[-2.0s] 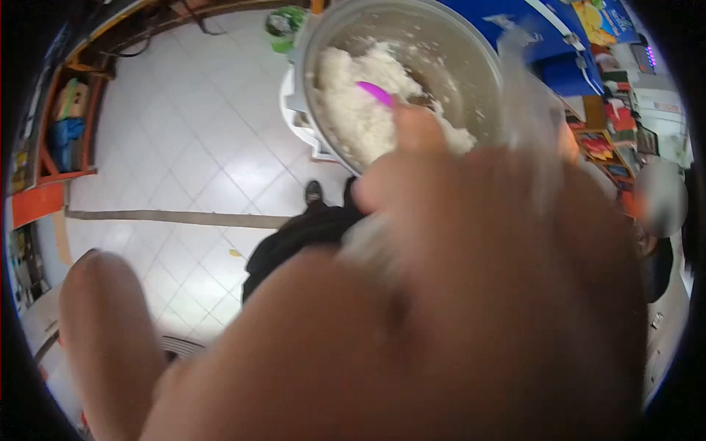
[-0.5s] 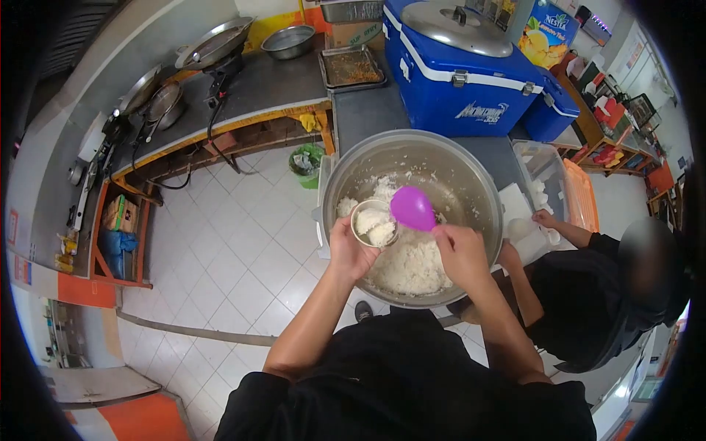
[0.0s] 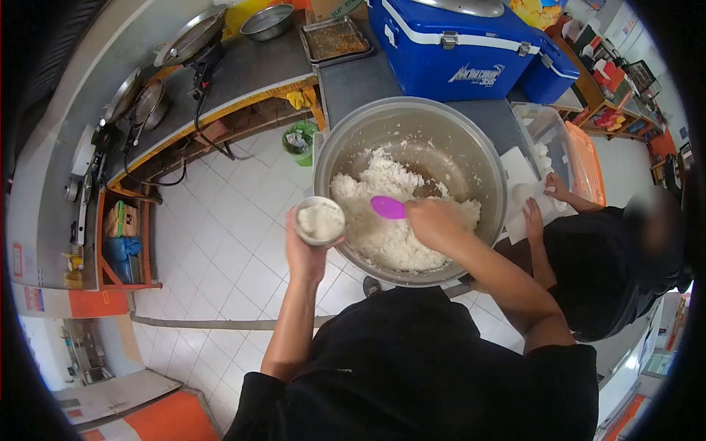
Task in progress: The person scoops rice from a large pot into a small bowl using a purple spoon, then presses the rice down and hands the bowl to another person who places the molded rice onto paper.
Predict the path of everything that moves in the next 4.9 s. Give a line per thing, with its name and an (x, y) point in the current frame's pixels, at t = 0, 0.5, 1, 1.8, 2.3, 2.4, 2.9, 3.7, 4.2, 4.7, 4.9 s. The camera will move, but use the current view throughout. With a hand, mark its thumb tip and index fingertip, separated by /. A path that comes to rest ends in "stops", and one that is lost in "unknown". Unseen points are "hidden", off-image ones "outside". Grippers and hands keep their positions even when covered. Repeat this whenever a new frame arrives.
purple plastic rice spoon: (393, 208) (390, 247) (401, 205) (398, 214) (430, 197) (412, 213) (503, 242) (501, 372) (560, 268) (487, 231) (412, 197)
small white bowl: (320, 220) (300, 243) (367, 216) (377, 205) (394, 211) (402, 207) (436, 214) (531, 187) (567, 179) (319, 188) (316, 241)
left hand: (289, 214)/(316, 204) (268, 236)/(299, 227) (349, 208)/(358, 195) (385, 206)/(372, 187) (365, 195)/(383, 187) (381, 198)/(390, 185) (412, 205)/(440, 191) (537, 192)/(534, 177) (572, 178)/(567, 158) (281, 188)/(298, 168) (315, 241)/(300, 225)
right hand: (417, 218)/(417, 219) (409, 247)/(407, 248) (415, 233)/(408, 210) (401, 242)/(395, 230) (432, 226)/(422, 216) (418, 240)/(410, 232) (508, 265)/(501, 249) (498, 378)/(498, 374) (560, 281)/(555, 271) (500, 251)/(502, 228) (433, 211)/(427, 191)

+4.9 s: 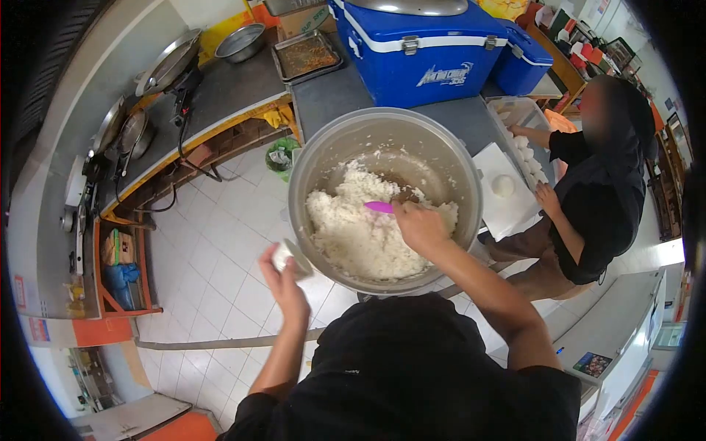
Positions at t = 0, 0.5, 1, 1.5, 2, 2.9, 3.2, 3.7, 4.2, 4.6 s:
purple plastic rice spoon: (383, 207) (367, 256) (373, 233) (399, 199) (383, 228) (390, 224) (365, 230) (352, 232) (415, 260) (357, 256)
small white bowl: (290, 259) (307, 266) (297, 250) (347, 211) (316, 218) (347, 231) (350, 227) (340, 230) (297, 248) (278, 262)
left hand: (289, 259)/(275, 246) (311, 266)/(296, 256) (295, 254)/(285, 236) (327, 210)/(348, 192) (291, 212)/(317, 199) (329, 237)/(333, 211) (344, 230)/(342, 206) (331, 235)/(332, 213) (275, 254)/(278, 229) (257, 266)/(260, 246)
right hand: (405, 219)/(398, 200) (378, 269)/(380, 266) (377, 237)/(385, 238) (417, 224)/(423, 237) (405, 234)/(405, 234) (401, 245)/(397, 226) (388, 266)/(381, 236) (362, 251)/(354, 241) (434, 261)/(428, 253) (373, 268)/(379, 272)

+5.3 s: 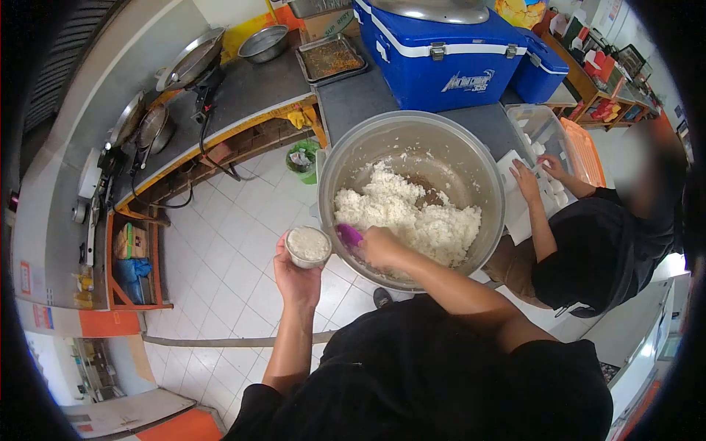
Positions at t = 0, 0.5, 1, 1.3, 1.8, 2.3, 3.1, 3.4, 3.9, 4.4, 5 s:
purple plastic rice spoon: (352, 235) (371, 247) (458, 249) (521, 297) (503, 384) (538, 348) (492, 237) (380, 196) (361, 228) (425, 241) (431, 210)
small white bowl: (307, 247) (295, 239) (368, 186) (415, 229) (539, 253) (515, 191) (406, 234) (315, 260) (339, 264) (329, 257) (388, 211)
left hand: (287, 250)/(292, 232) (271, 236)/(297, 219) (342, 172)/(374, 163) (396, 207)/(430, 210) (531, 240)/(549, 242) (522, 187)/(516, 178) (376, 233)/(396, 215) (302, 254)/(300, 248) (330, 251)/(326, 250) (328, 250)/(321, 239) (369, 206)/(384, 191)
right hand: (363, 248)/(371, 248) (391, 258)/(389, 253) (468, 272)/(464, 261) (520, 314)/(521, 309) (502, 387)/(499, 389) (535, 357)/(532, 356) (509, 253)/(502, 244) (398, 205)/(395, 204) (379, 233)/(379, 231) (432, 246)/(437, 247) (449, 227)/(444, 237)

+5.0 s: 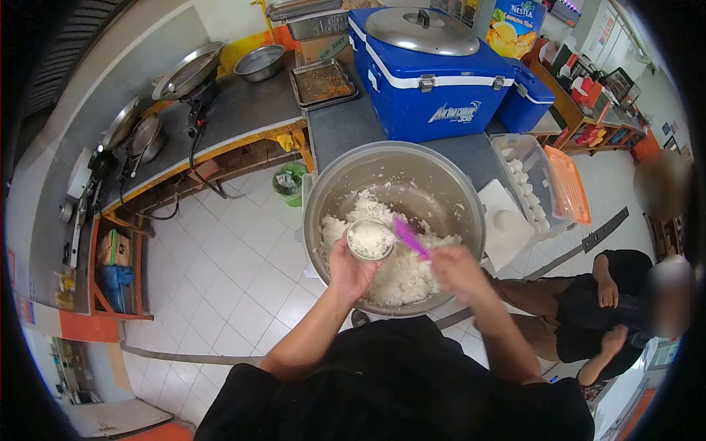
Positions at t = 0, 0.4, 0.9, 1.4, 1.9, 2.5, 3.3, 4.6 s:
purple plastic rice spoon: (411, 239) (372, 250) (372, 193) (359, 215) (375, 239) (401, 235) (386, 237) (371, 258)
small white bowl: (370, 239) (361, 249) (270, 270) (278, 273) (362, 235) (372, 241) (361, 242) (325, 222)
left hand: (352, 234)/(366, 220) (346, 240)/(352, 229) (239, 265)/(273, 251) (253, 267)/(278, 257) (347, 223)/(353, 217) (360, 234)/(363, 223) (365, 239)/(354, 227) (303, 221)/(305, 211)
right hand: (429, 256)/(424, 265) (389, 261)/(391, 264) (385, 196)/(386, 196) (375, 216)/(376, 220) (391, 276)/(392, 243) (410, 259)/(406, 243) (395, 252)/(391, 246) (393, 274)/(382, 247)

